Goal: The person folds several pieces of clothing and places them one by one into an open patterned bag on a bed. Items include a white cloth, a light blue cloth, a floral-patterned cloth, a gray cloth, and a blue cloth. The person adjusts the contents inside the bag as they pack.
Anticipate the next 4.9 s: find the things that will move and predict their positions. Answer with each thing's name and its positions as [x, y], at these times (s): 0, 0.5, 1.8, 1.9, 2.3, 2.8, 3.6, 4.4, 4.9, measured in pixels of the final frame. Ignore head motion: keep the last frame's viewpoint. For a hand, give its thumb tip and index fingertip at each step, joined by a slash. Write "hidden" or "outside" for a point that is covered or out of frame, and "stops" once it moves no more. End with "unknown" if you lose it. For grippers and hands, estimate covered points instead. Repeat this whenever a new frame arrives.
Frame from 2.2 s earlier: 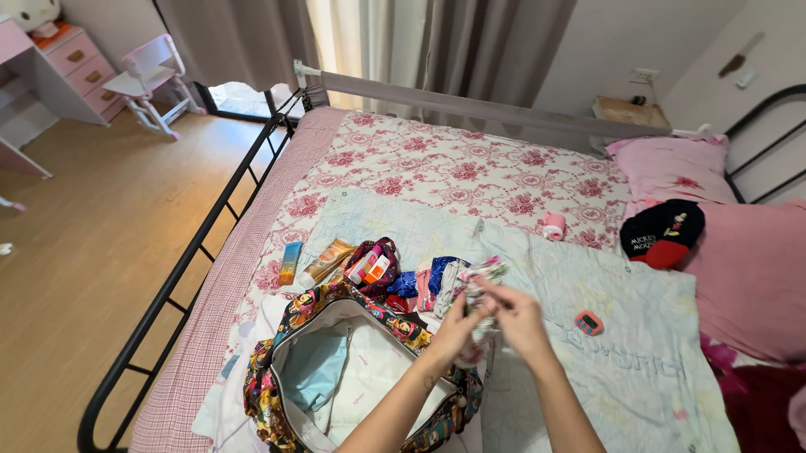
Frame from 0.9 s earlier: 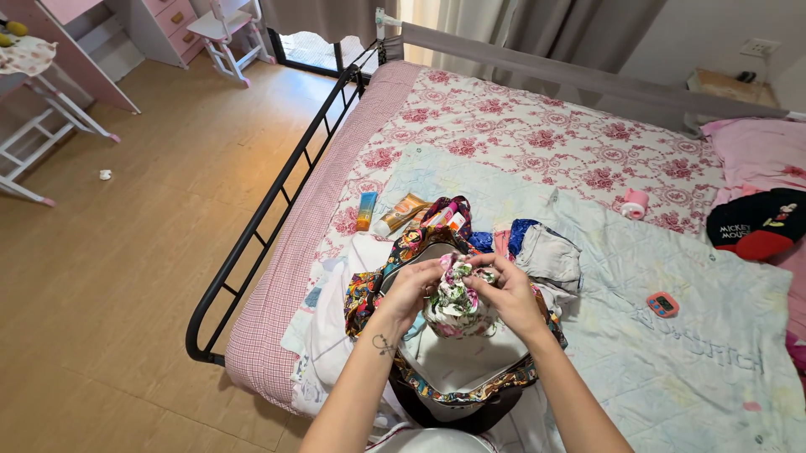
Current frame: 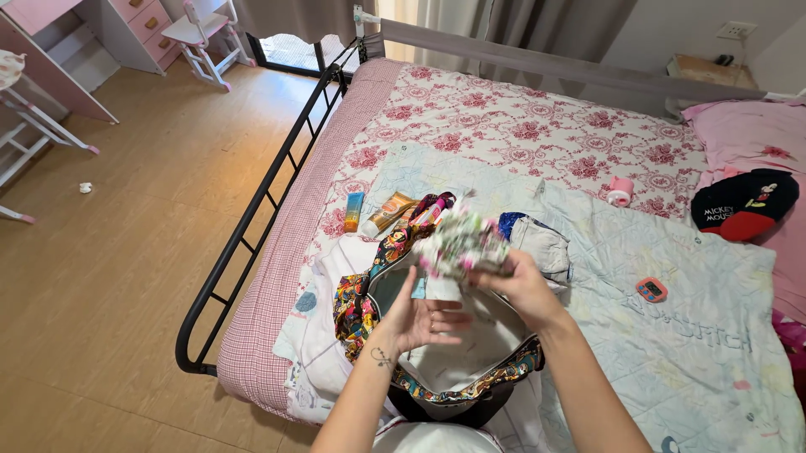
floral-patterned cloth: [463, 249] [449, 327] [449, 280] [448, 283] [443, 283] [455, 315] [441, 293] stops
colorful patterned bag: [441, 327] [441, 327] [441, 327] [441, 327] [441, 327] [444, 320] [446, 314] [445, 310] [454, 315]
left hand: [410, 267]/[454, 296] [438, 312]/[446, 285] [427, 284]/[436, 275] [430, 281]/[434, 276] [437, 280]/[429, 269] [412, 279]/[410, 269] [447, 231]/[457, 206] [462, 247]/[456, 246] [478, 261]/[473, 256]
right hand: [476, 281]/[471, 263] [474, 319]/[461, 305] [470, 251]/[459, 248] [470, 250]/[461, 247] [466, 260]/[450, 260] [457, 298]/[463, 286] [455, 314]/[463, 284] [437, 310]/[437, 286] [435, 307]/[435, 279]

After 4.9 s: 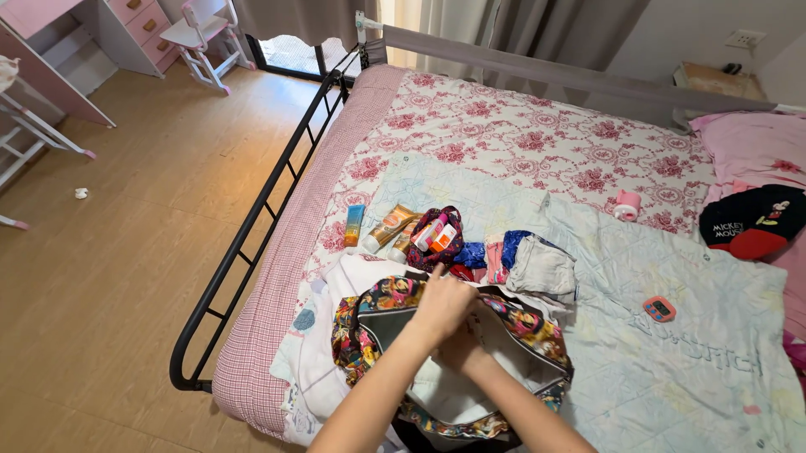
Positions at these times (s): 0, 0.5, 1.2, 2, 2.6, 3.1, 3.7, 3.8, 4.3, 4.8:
floral-patterned cloth: [441, 325] [442, 325] [446, 322] [441, 321] [444, 372] [444, 372] [444, 372] [444, 372] [429, 339] [436, 344]
colorful patterned bag: [452, 359] [440, 351] [440, 351] [440, 351] [436, 354] [432, 361] [441, 365] [444, 364] [454, 362] [452, 352]
left hand: [478, 303]/[473, 297] [412, 338]/[406, 328] [424, 321]/[422, 311] [427, 348]/[426, 320] [378, 357]/[375, 312] [369, 369]/[368, 339] [433, 326]/[430, 281] [415, 332]/[427, 303] [357, 367]/[363, 314] [355, 374]/[357, 317]
right hand: [432, 342]/[433, 311] [451, 382]/[447, 344] [454, 345]/[454, 314] [456, 367]/[439, 328] [501, 392]/[485, 337] [512, 377]/[507, 356] outside/[430, 430] [432, 425]/[423, 398] [429, 368]/[412, 338] [385, 384]/[365, 343]

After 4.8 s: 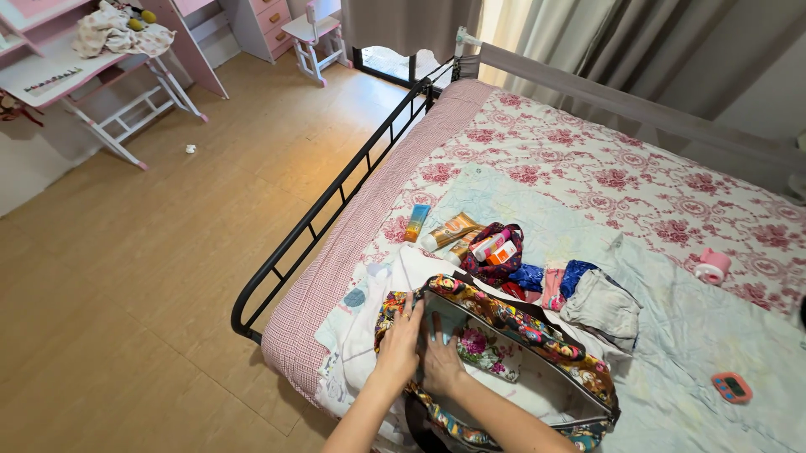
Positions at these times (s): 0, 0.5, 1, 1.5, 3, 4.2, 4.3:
floral-patterned cloth: [485, 350] [485, 350] [491, 334] [487, 331] [496, 346] stops
light gray cloth: [601, 307] [601, 307] [601, 307] [601, 307] [628, 302] [575, 313] [557, 315]
left hand: [406, 351]/[420, 300] [403, 353]/[421, 301] [460, 359]/[466, 322] [452, 341]/[451, 310] [613, 315]/[613, 310] [599, 286]/[592, 275] [576, 281]/[575, 276]
right hand: [425, 375]/[415, 331] [431, 379]/[432, 342] [479, 385]/[474, 333] [490, 396]/[482, 346] [640, 318]/[644, 323] [618, 303]/[631, 279] [591, 309]/[604, 284]

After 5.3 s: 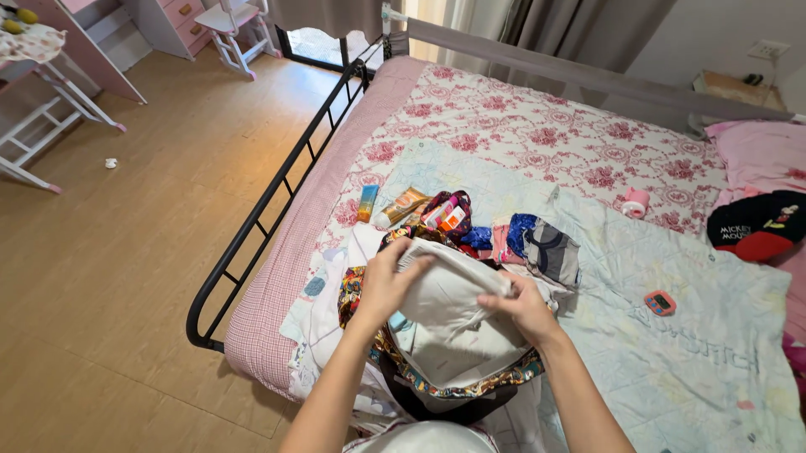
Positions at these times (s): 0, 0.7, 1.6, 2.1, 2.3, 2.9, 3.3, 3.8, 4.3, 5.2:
floral-patterned cloth: [457, 299] [457, 299] [443, 295] [449, 291] [446, 296] [452, 291] [452, 291] [432, 291] [443, 284] [443, 284]
light gray cloth: [450, 292] [454, 345] [458, 349] [458, 347] [458, 352] [441, 342] [449, 345] [444, 343] [444, 343] [458, 336]
colorful patterned bag: [447, 331] [447, 331] [447, 331] [447, 331] [447, 331] [450, 321] [448, 325] [447, 325] [438, 313] [442, 320]
left hand: [428, 263]/[420, 254] [425, 319]/[422, 314] [439, 379]/[437, 356] [419, 335]/[414, 322] [414, 329]/[406, 313] [369, 317]/[386, 304] [389, 346]/[380, 324] [409, 339]/[397, 322] [404, 277]/[394, 261] [432, 354]/[428, 330]
right hand: [480, 304]/[476, 287] [481, 339]/[483, 333] [455, 289]/[467, 293] [452, 272]/[460, 281] [454, 284]/[464, 278] [448, 350]/[424, 312] [439, 359]/[419, 323] [436, 310]/[435, 279] [479, 307]/[486, 290] [479, 348]/[482, 325]

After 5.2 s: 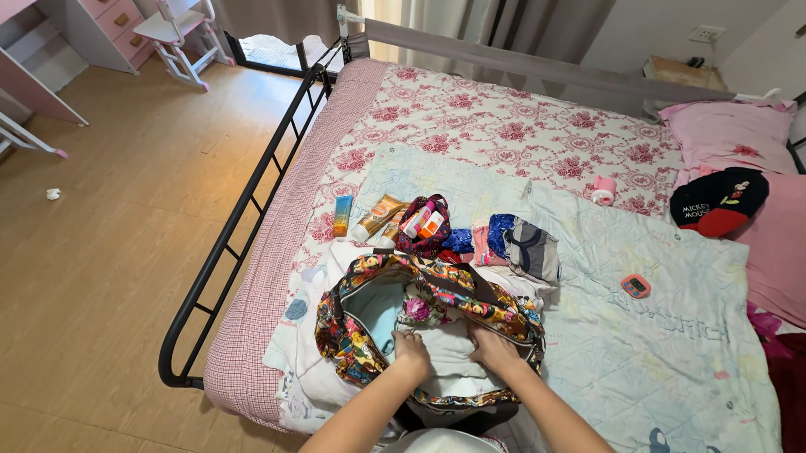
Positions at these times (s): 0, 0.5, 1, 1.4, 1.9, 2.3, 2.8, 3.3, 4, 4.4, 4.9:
left hand: [425, 373]/[418, 348] [397, 324]/[399, 307] [391, 292]/[387, 268] [382, 253]/[377, 260] [383, 277]/[378, 270] [386, 268]/[370, 256] [412, 360]/[403, 339] [399, 348]/[381, 321] [431, 397]/[416, 360] [435, 397]/[426, 367] [428, 366]/[422, 352]
right hand: [472, 361]/[472, 336] [468, 306]/[469, 297] [456, 299]/[458, 289] [500, 271]/[499, 265] [492, 272]/[503, 268] [468, 285]/[474, 270] [424, 318]/[420, 285] [473, 376]/[459, 342] [452, 363]/[433, 329] [449, 360]/[429, 327] [471, 379]/[471, 367]

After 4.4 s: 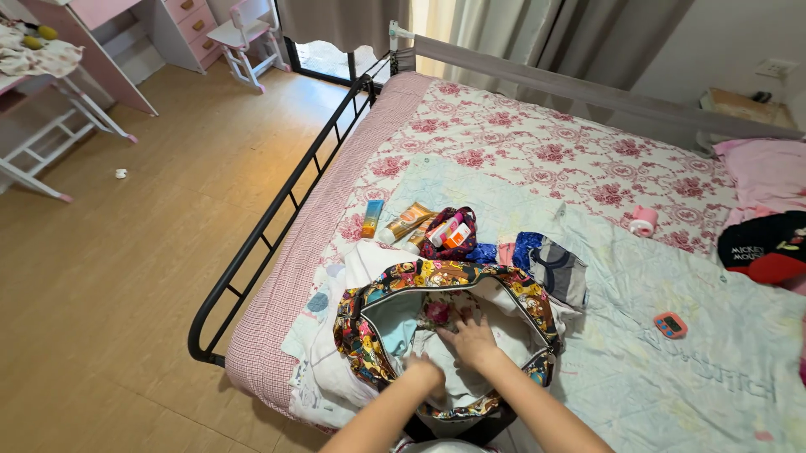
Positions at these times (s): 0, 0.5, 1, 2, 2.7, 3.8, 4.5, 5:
gray cloth with navy trim: [558, 268] [558, 268] [558, 268] [558, 268] [577, 258] [577, 263] [478, 334] [474, 334]
left hand: [439, 399]/[433, 369] [435, 367]/[431, 354] [460, 339]/[452, 324] [567, 284]/[571, 274] [578, 275]/[585, 269] [564, 263]/[535, 229] [475, 341]/[472, 317] [468, 321]/[477, 336]
right hand: [457, 363]/[441, 328] [477, 385]/[478, 373] [480, 358]/[475, 340] [570, 292]/[565, 284] [592, 281]/[591, 278] [628, 246]/[623, 232] [475, 345]/[474, 327] [485, 328]/[482, 313]

